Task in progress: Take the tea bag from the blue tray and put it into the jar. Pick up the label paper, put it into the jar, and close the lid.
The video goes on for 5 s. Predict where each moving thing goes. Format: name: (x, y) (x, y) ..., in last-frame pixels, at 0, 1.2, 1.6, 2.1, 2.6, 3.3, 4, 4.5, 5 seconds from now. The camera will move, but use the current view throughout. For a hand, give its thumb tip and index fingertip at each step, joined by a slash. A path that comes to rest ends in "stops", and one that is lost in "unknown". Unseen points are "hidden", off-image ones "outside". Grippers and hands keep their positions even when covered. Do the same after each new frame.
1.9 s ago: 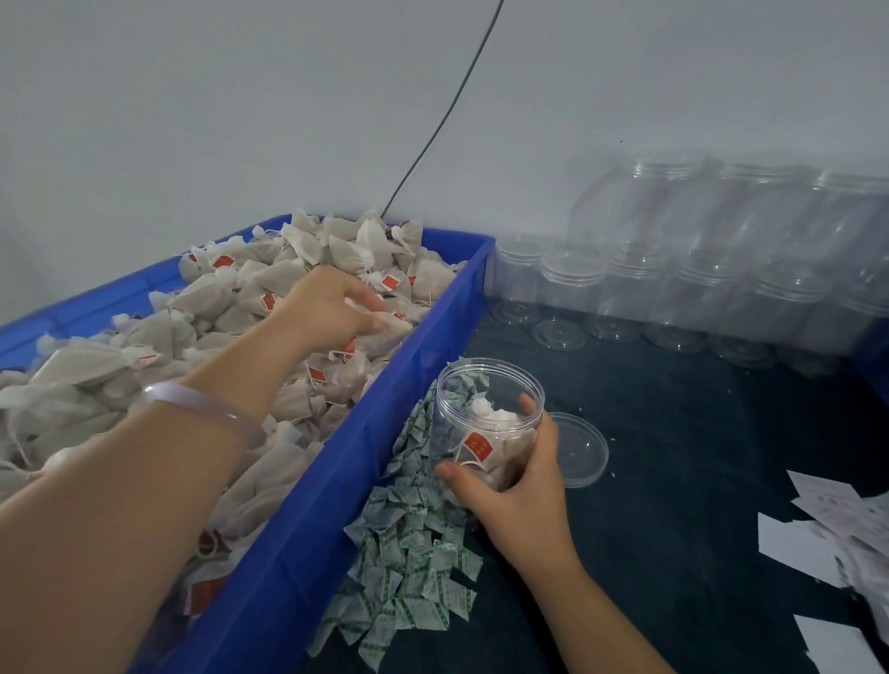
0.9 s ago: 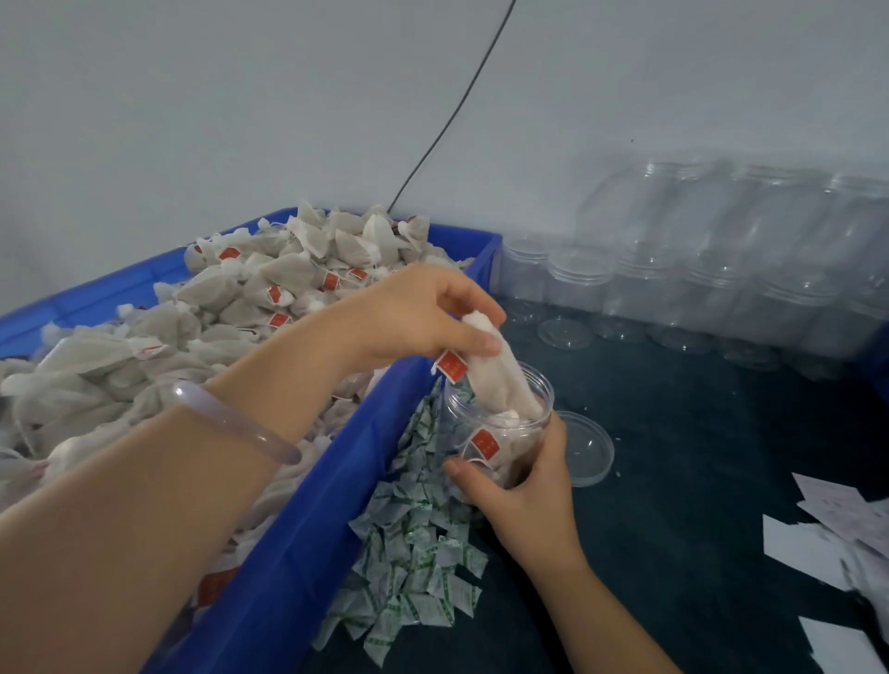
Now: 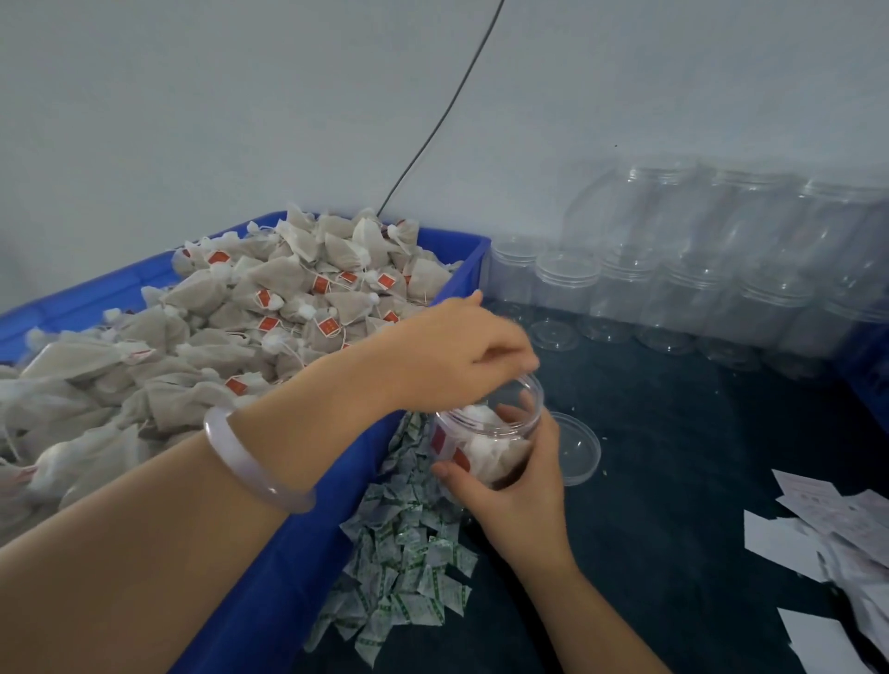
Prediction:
white tea bag with red tag: (486, 434) (638, 506) (678, 491) (663, 489) (627, 478) (625, 476) (622, 475) (629, 478) hidden
clear plastic jar with tea bags: (488, 434) (633, 501) (678, 486) (661, 474) (631, 472) (630, 472) (627, 472) (637, 475) (639, 471)
small green-white desiccant packet: hidden (551, 382) (675, 414) (661, 472) (645, 468) (644, 470) (639, 468) (646, 472) (652, 480)
white label paper with red print: (785, 543) (785, 543) (785, 543) (785, 543) (754, 536) (714, 526) (731, 493) (753, 506) (663, 433)
left hand: (535, 350)/(521, 373) (547, 387)/(545, 374) (671, 419)/(678, 414) (722, 540)/(608, 403) (692, 528)/(608, 409) (689, 528)/(608, 414) (673, 525)/(605, 413) (692, 530)/(614, 409) (693, 530)/(627, 408)
right hand: (434, 473)/(496, 391) (577, 564)/(652, 454) (606, 526)/(704, 452) (604, 532)/(686, 446) (721, 537)/(728, 481) (698, 515)/(712, 487) (724, 486)/(717, 449) (745, 485)/(748, 474) (643, 397)/(643, 400)

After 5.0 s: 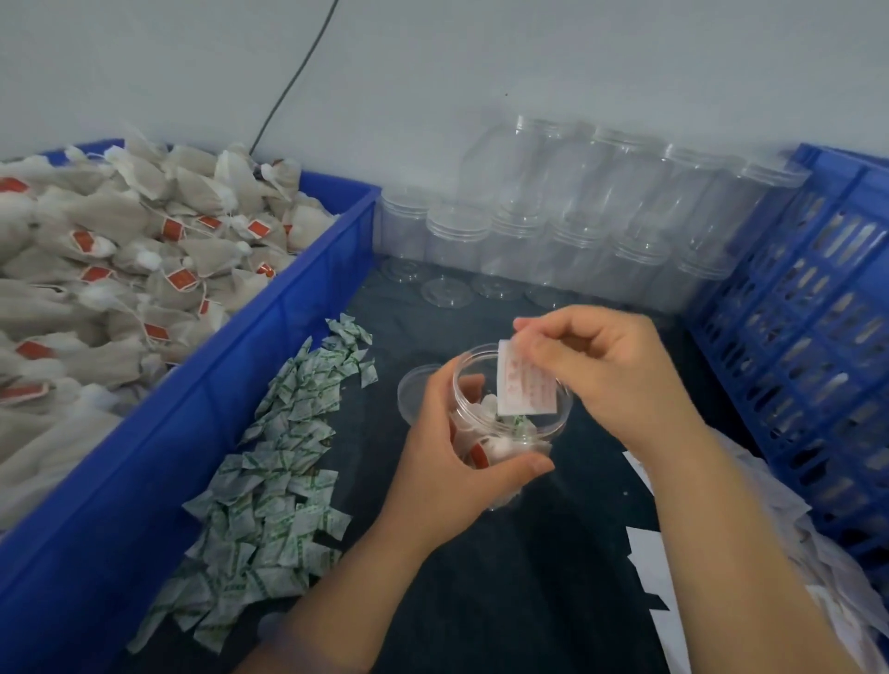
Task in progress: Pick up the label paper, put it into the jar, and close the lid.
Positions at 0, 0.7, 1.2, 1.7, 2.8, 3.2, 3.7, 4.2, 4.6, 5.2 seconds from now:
clear plastic jar with tea bags: (506, 417) (510, 416) (513, 423) (502, 431) (506, 440) (498, 439) (498, 439) (500, 444) (496, 442) (511, 472)
clear round plastic lid: (431, 396) (431, 396) (431, 396) (431, 396) (520, 400) (509, 399) (507, 401) (507, 410) (504, 406) (519, 430)
white label paper with red print: (526, 378) (526, 415) (531, 424) (520, 432) (532, 426) (519, 422) (517, 422) (521, 428) (515, 423) (537, 448)
left hand: (550, 468)/(497, 355) (552, 471)/(494, 363) (554, 482)/(497, 365) (526, 495)/(488, 382) (539, 497)/(494, 375) (535, 504)/(497, 380) (535, 500)/(501, 389) (534, 503)/(506, 396) (536, 498)/(506, 397) (528, 517)/(515, 411)
right hand: (511, 343)/(506, 345) (526, 368)/(519, 358) (506, 413)/(490, 378) (494, 427)/(475, 389) (536, 336)/(515, 325) (449, 448)/(448, 357) (445, 444)/(437, 376) (446, 466)/(434, 389) (446, 442)/(439, 385) (489, 471)/(450, 405)

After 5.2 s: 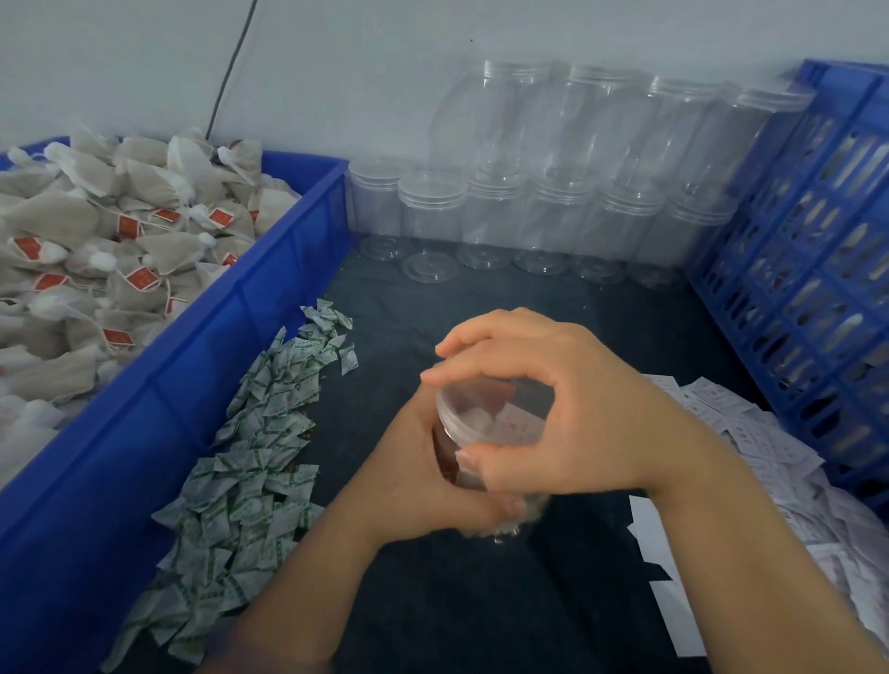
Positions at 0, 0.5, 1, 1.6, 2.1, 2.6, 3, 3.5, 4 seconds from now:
clear plastic jar with tea bags: (495, 452) (493, 430) (494, 417) (491, 423) (501, 420) (510, 450) (511, 429) (503, 425) (502, 433)
clear round plastic lid: (499, 407) (498, 392) (502, 383) (507, 388) (513, 389) (519, 395) (518, 394) (507, 393) (519, 383)
white label paper with red print: (517, 425) (512, 410) (508, 408) (511, 405) (520, 412) (521, 414) (522, 416) (511, 412) (516, 408)
left hand: (514, 498)/(497, 387) (522, 488)/(490, 362) (528, 475)/(481, 346) (530, 488)/(487, 368) (535, 487)/(492, 355) (535, 500)/(506, 384) (546, 503)/(500, 360) (537, 479)/(490, 338) (539, 506)/(496, 353)
right hand: (458, 458)/(414, 389) (445, 437)/(415, 361) (473, 487)/(439, 316) (424, 438)/(427, 326) (463, 481)/(441, 333) (501, 458)/(438, 343) (490, 469)/(441, 338) (478, 472)/(426, 334) (459, 446)/(444, 332)

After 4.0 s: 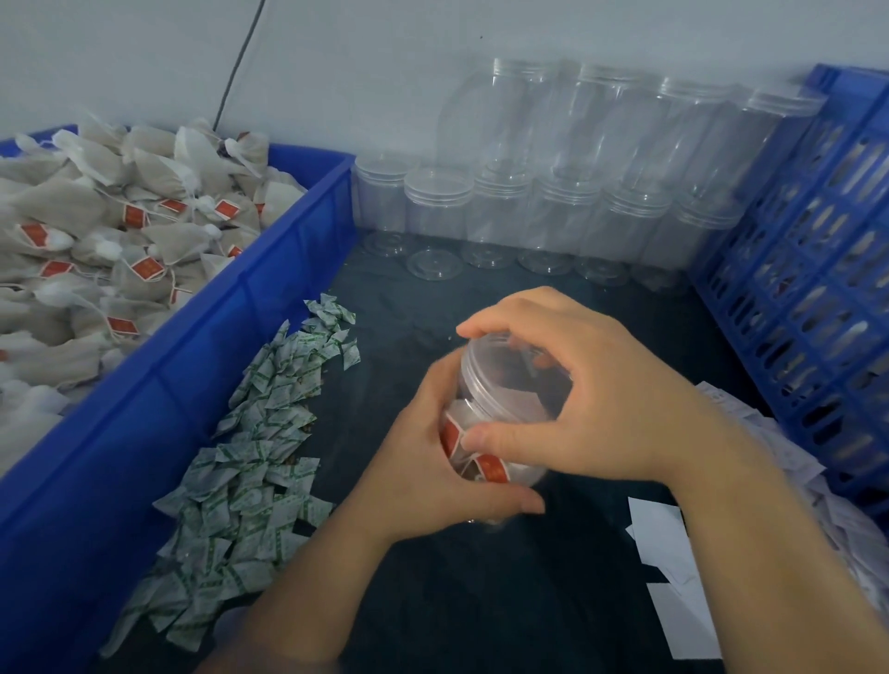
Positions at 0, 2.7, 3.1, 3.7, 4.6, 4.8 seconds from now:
clear plastic jar with tea bags: (503, 431) hidden hidden (517, 496) (492, 444) (489, 437)
clear round plastic lid: (524, 378) (567, 420) (526, 408) (528, 407) (503, 397) (500, 393)
right hand: (461, 441)/(448, 328) (461, 382)/(444, 361) (472, 486)/(402, 366) (479, 452)/(421, 381) (440, 432)/(407, 354) (438, 426)/(408, 354)

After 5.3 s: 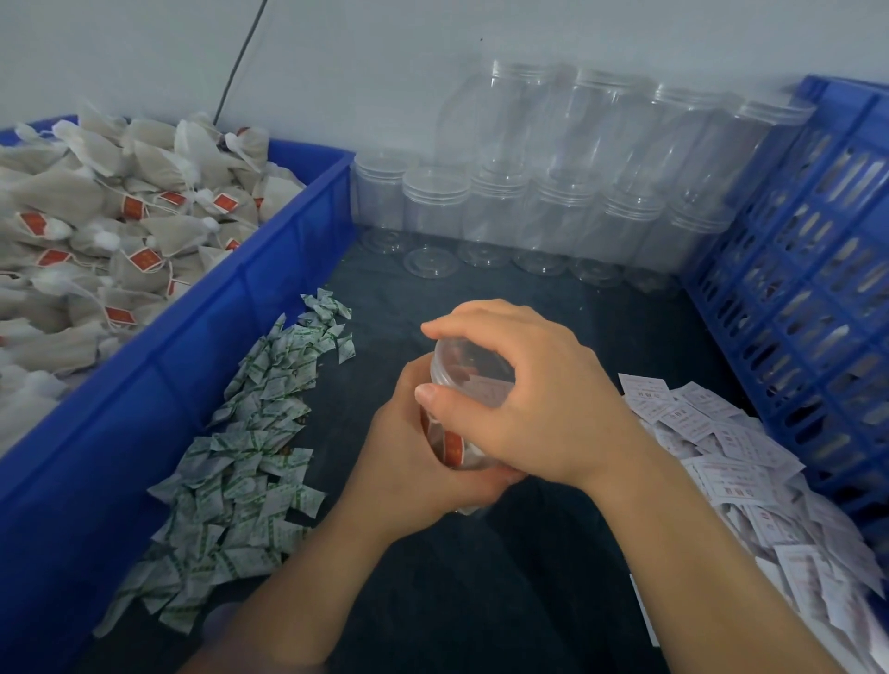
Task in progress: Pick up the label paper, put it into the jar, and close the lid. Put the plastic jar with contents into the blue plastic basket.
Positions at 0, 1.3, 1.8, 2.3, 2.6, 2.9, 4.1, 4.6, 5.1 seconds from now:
clear plastic jar with tea bags: (472, 421) (485, 407) (517, 497) hidden hidden hidden outside hidden hidden
clear round plastic lid: (489, 375) (496, 361) (526, 450) hidden hidden hidden outside hidden hidden
white label paper with red print: (488, 392) (497, 388) (540, 478) hidden hidden hidden hidden hidden hidden
left hand: (514, 470)/(474, 366) (507, 452)/(482, 368) unknown
right hand: (420, 390)/(409, 329) (417, 387)/(454, 333) (429, 535)/(524, 410) unknown

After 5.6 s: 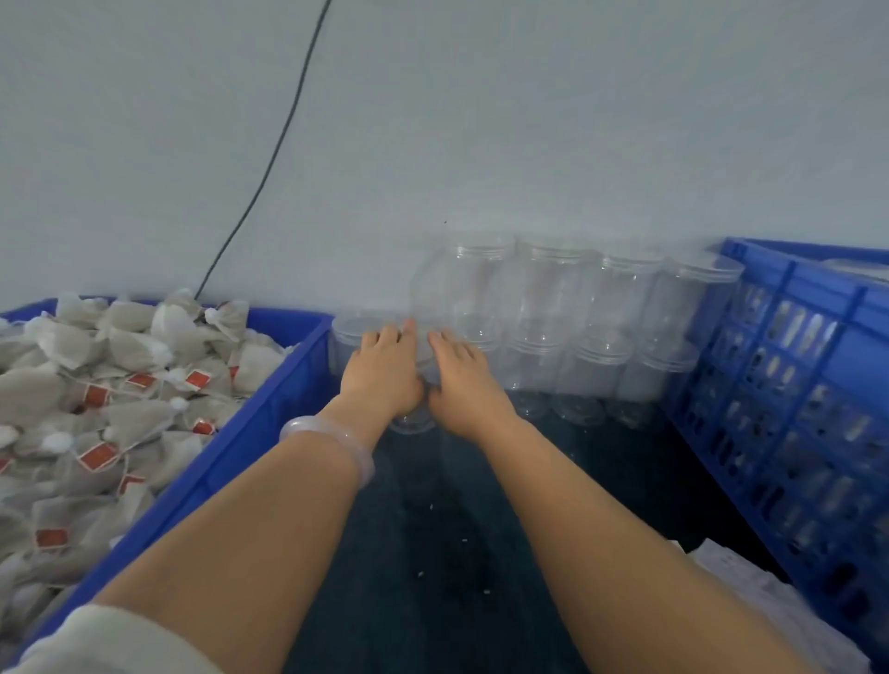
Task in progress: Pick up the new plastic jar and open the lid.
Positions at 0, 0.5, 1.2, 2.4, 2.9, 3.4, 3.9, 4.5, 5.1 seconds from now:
empty clear plastic jar: (476, 292) (476, 292) (478, 292) (521, 652) outside outside (499, 667) (499, 673) (509, 664)
clear round plastic lid: (482, 246) (482, 246) (486, 248) (543, 644) (510, 659) (523, 672) (515, 648) (516, 651) (567, 541)
left hand: (417, 369)/(407, 320) (416, 352)/(416, 342) (500, 282)/(441, 260) outside/(538, 598) outside/(484, 559) outside/(490, 562) outside/(496, 566) outside/(497, 578) outside/(485, 557)
right hand: (431, 383)/(433, 330) (424, 376)/(427, 351) (472, 329)/(497, 290) outside/(459, 520) outside/(414, 598) outside/(414, 542) outside/(436, 516) outside/(429, 522) (554, 465)/(521, 483)

